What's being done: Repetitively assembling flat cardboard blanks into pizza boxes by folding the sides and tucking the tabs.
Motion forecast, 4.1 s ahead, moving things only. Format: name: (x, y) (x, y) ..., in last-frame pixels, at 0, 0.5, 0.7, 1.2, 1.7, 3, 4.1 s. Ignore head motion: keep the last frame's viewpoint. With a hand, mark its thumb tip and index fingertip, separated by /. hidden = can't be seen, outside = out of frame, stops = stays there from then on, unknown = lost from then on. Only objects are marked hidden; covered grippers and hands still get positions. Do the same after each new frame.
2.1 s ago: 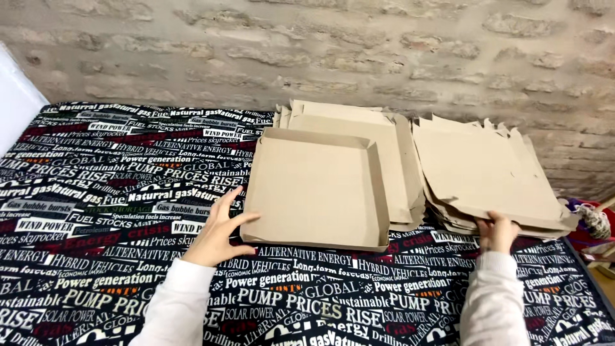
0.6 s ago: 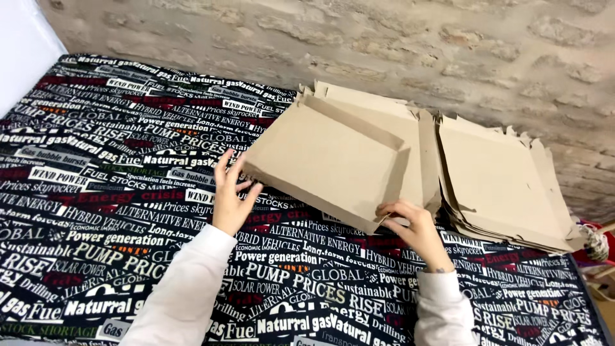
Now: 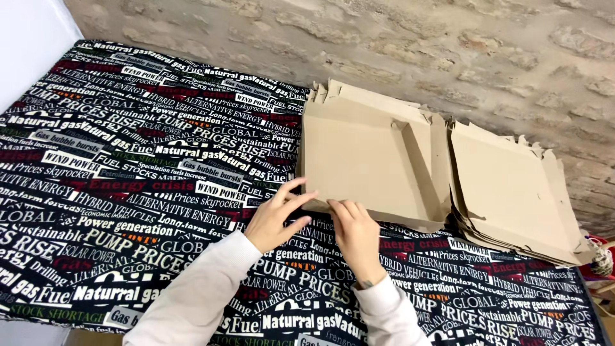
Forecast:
brown cardboard pizza box tray: (365, 163) (361, 163) (362, 163) (364, 162) (361, 162) (329, 167) (349, 154)
left hand: (309, 219)/(316, 192) (298, 207)/(299, 204) (298, 207)/(296, 206) (301, 209)/(303, 210) (297, 207)/(301, 208) (265, 187)/(262, 180) (300, 214)/(308, 194)
right hand: (331, 215)/(327, 209) (337, 213)/(334, 212) (337, 213)/(332, 212) (338, 216)/(330, 213) (342, 214)/(333, 209) (398, 204)/(409, 197) (329, 220)/(337, 223)

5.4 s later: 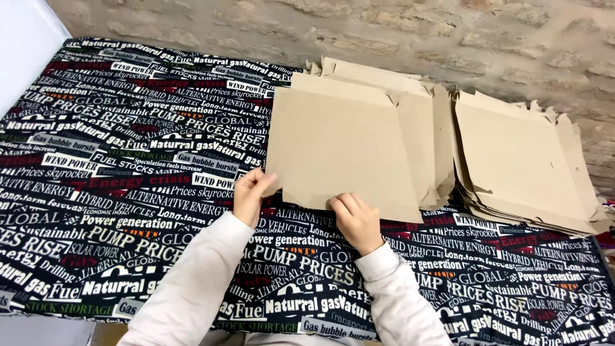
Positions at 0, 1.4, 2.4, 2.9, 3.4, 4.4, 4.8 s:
brown cardboard pizza box tray: (341, 149) (384, 129) hidden hidden hidden hidden hidden
stack of flat cardboard blanks: (415, 130) (415, 130) (414, 140) (414, 135) (389, 137) (283, 202) (289, 196)
left hand: (272, 173)/(265, 186) (314, 151)/(316, 133) (312, 147)/(293, 126) (315, 133)/(305, 134) (292, 151)/(278, 141) (201, 198)/(188, 185) (211, 194)/(201, 180)
right hand: (337, 202)/(330, 202) (427, 182)/(442, 177) (435, 187)/(459, 192) (423, 186)/(440, 198) (448, 196)/(460, 205) (358, 187)/(370, 187) (363, 184)/(376, 185)

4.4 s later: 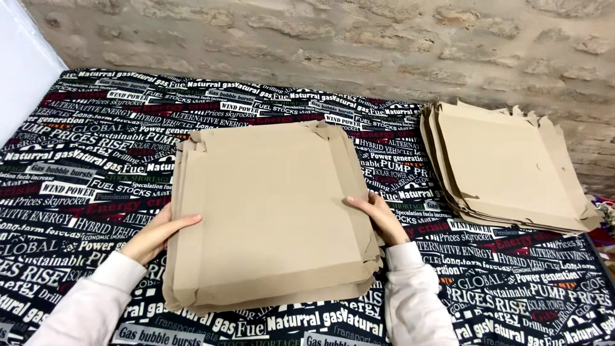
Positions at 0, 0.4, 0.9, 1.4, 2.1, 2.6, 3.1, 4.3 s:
stack of flat cardboard blanks: (273, 215) (280, 210) (287, 202) (292, 206) (321, 177) (332, 99) (336, 130) (342, 169)
left hand: (196, 218)/(183, 206) (206, 214)/(196, 200) (220, 200)/(213, 200) (214, 219)/(209, 208) (219, 227)/(215, 200) (251, 170)/(229, 140) (260, 185)/(239, 169) (177, 223)/(225, 186)
right hand: (350, 198)/(362, 197) (354, 195)/(368, 195) (360, 195)/(363, 196) (372, 207)/(379, 189) (417, 243)/(435, 218) (436, 202)/(497, 195) (380, 203)/(411, 190) (400, 247)/(431, 215)

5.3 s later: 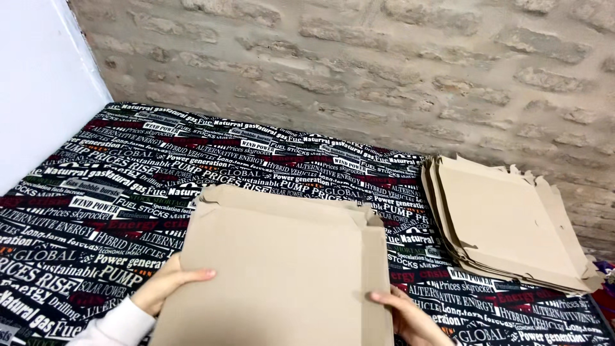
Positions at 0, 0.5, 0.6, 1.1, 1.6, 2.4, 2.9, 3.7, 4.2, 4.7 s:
stack of flat cardboard blanks: (283, 274) (285, 276) (291, 280) (307, 285) (354, 179) (331, 230) (289, 267) (236, 206) (232, 183) (229, 184)
left hand: (213, 273)/(218, 250) (207, 268)/(208, 246) (207, 275)/(213, 257) (226, 302)/(230, 274) (250, 220)/(240, 200) (229, 220)/(232, 196) (221, 227)/(228, 210) (140, 213)/(152, 200) (173, 164)/(165, 161) (172, 173)/(162, 165)
right hand: (374, 293)/(371, 283) (366, 308)/(371, 288) (373, 318)/(376, 292) (383, 336)/(385, 312) (427, 259)/(453, 249) (401, 261)/(405, 247) (394, 280)/(372, 247) (312, 223)/(295, 207) (291, 177)/(279, 163) (292, 180)/(278, 167)

